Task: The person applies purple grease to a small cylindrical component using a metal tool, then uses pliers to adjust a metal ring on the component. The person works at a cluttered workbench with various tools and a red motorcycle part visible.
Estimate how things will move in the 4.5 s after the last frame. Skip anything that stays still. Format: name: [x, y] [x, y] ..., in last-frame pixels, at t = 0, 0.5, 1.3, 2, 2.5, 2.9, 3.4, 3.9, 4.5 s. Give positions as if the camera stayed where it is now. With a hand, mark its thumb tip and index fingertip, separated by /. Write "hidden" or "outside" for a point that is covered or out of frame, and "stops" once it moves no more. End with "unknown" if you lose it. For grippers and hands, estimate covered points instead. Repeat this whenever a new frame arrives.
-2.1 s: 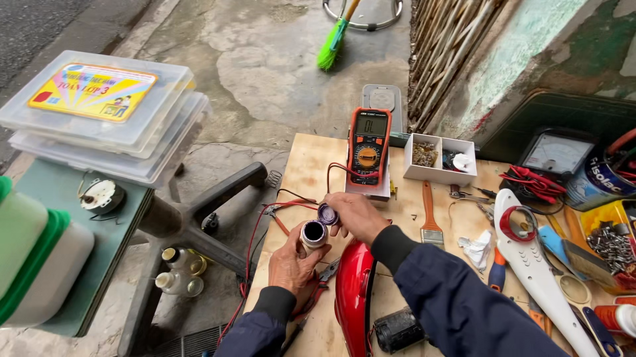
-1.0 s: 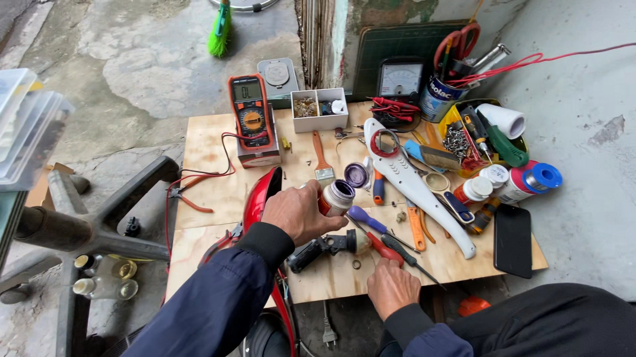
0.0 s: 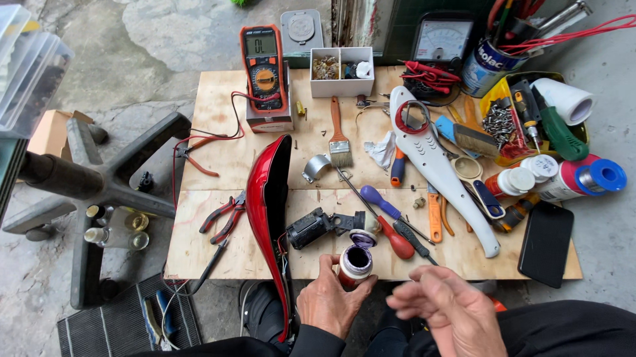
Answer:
small grease jar with attached flip lid: [355, 267] [346, 272] [346, 268] [346, 267] [348, 268] [343, 267] [339, 266] [182, 200] [180, 197]
looped metal wire applicator: [420, 278] [414, 254] [424, 265] [382, 273] [375, 274] [399, 279] [419, 269] [388, 231] [328, 221]
left hand: [375, 278]/[339, 267] [367, 285]/[337, 270] [367, 279]/[338, 265] [356, 284]/[333, 256] [360, 284]/[336, 258] [355, 282]/[332, 262] [359, 275]/[330, 266] [212, 200]/[183, 206] [201, 205]/[171, 203]
right hand: [428, 279]/[410, 275] [398, 249]/[387, 248] [414, 267]/[411, 260] [371, 269]/[368, 263] [364, 276]/[366, 270] [389, 274]/[394, 269] [422, 264]/[429, 260] [389, 236]/[396, 226] [330, 222]/[334, 216]

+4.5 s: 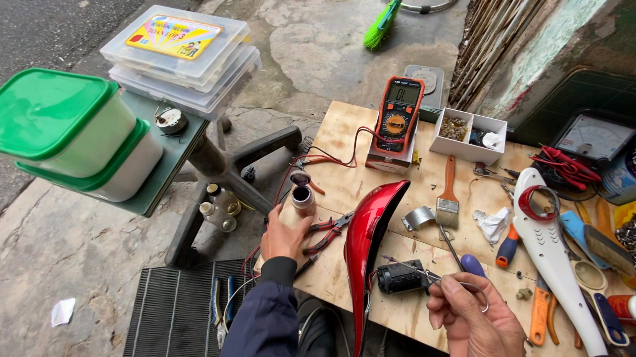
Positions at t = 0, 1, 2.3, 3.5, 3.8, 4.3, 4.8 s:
looped metal wire applicator: [443, 281] [457, 323] [455, 327] [461, 345] [461, 347] outside outside
small round ball bearing: hidden [407, 297] [411, 300] [410, 298] [413, 300] [427, 305] [438, 315]
left hand: [311, 218]/[281, 205] [401, 300]/[397, 285] [406, 304]/[397, 286] [403, 301]/[396, 285] [404, 301]/[398, 287] [420, 306]/[411, 288] [427, 312]/[428, 303]
right hand: [446, 282]/[449, 277] [467, 331]/[463, 321] [465, 332]/[460, 327] [457, 348]/[455, 327] [468, 354]/[455, 336] outside/[467, 344] outside

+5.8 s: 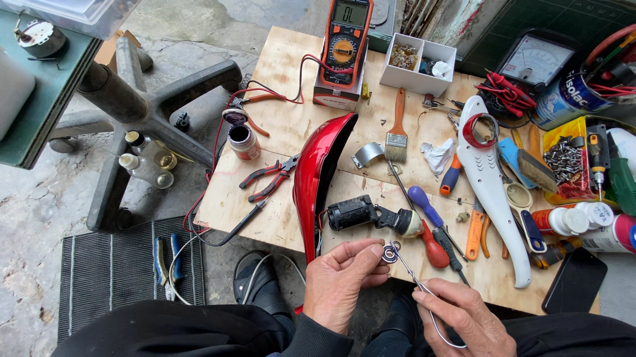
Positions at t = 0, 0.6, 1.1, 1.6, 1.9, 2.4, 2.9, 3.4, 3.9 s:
looped metal wire applicator: [422, 291] [418, 292] [449, 300] [409, 301] [402, 302] [402, 302] [438, 282] [428, 286] [417, 291]
small round ball bearing: [390, 254] [387, 253] [380, 252] [377, 257] [371, 251] [371, 244] [372, 243] [376, 248] [376, 249]
left hand: [379, 248]/[381, 244] [377, 248]/[380, 243] [371, 247]/[374, 242] [370, 250]/[375, 245] [365, 247]/[367, 239] [364, 242]/[363, 231] [367, 247]/[368, 236] [369, 248]/[365, 241] [370, 249]/[362, 238]
right hand: [419, 303]/[415, 293] [416, 300]/[410, 291] [424, 293]/[426, 295] [389, 297]/[404, 298] [385, 298]/[401, 298] [383, 306]/[396, 308] [424, 276]/[420, 306] [415, 284]/[412, 311] [402, 289]/[400, 304]

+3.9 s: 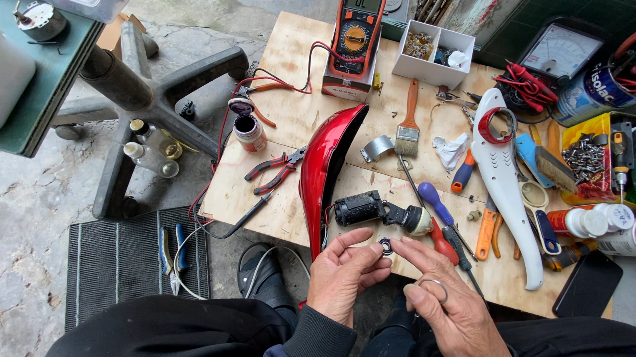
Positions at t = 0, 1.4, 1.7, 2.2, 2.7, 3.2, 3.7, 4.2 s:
looped metal wire applicator: [428, 293] [415, 299] [431, 299] [415, 304] [445, 292] [440, 287] [430, 298] [420, 300]
left hand: [380, 246]/[371, 234] [380, 246]/[367, 229] [379, 246]/[366, 229] [378, 246]/[365, 228] [383, 247]/[382, 227] [382, 245]/[391, 233] [375, 246]/[385, 239] [381, 248]/[382, 239]
right hand: [413, 290]/[410, 304] [394, 297]/[403, 298] [411, 297]/[407, 299] [394, 301]/[399, 301] [431, 284]/[418, 306] [425, 278]/[418, 304] [412, 298]/[410, 303] [403, 297]/[407, 301]

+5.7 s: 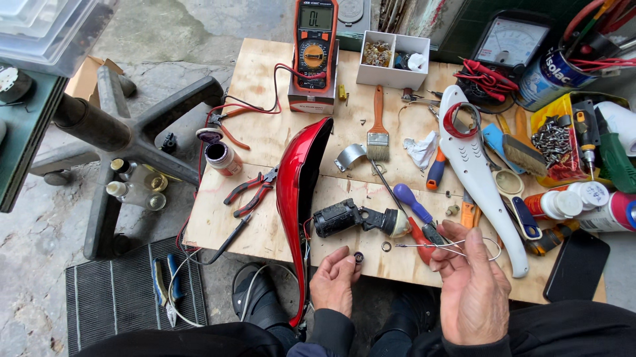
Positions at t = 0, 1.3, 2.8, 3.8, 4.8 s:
looped metal wire applicator: [452, 247] [367, 265] [373, 256] [381, 254] [369, 251]
left hand: [351, 258]/[347, 250] [366, 249]/[358, 249] [375, 263]/[371, 261] [378, 263]/[377, 259] [372, 260]/[366, 252]
right hand: [476, 232]/[447, 229] [419, 277]/[429, 245] [434, 253]/[424, 235] [432, 253]/[411, 239] [415, 257]/[400, 246]

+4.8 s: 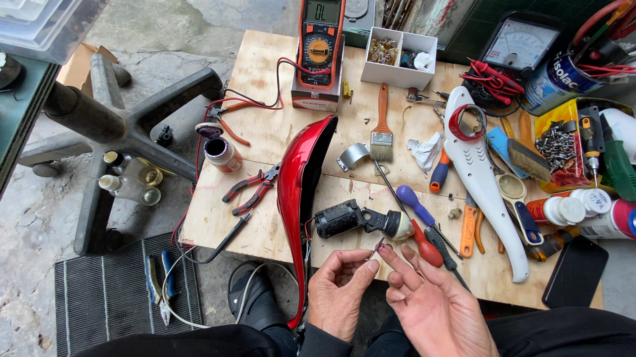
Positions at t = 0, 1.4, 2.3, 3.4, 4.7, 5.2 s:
looped metal wire applicator: [373, 254] [375, 252] [215, 209] stops
left hand: [376, 263]/[370, 255] [377, 265]/[374, 258] [207, 197]/[207, 199] [357, 267]/[352, 252] [373, 282]/[365, 256] [359, 272]/[355, 246]
right hand: [422, 262]/[405, 250] [428, 254]/[402, 242] [373, 260]/[395, 235] [412, 272]/[429, 246] [395, 297]/[402, 257] [380, 298]/[392, 253]

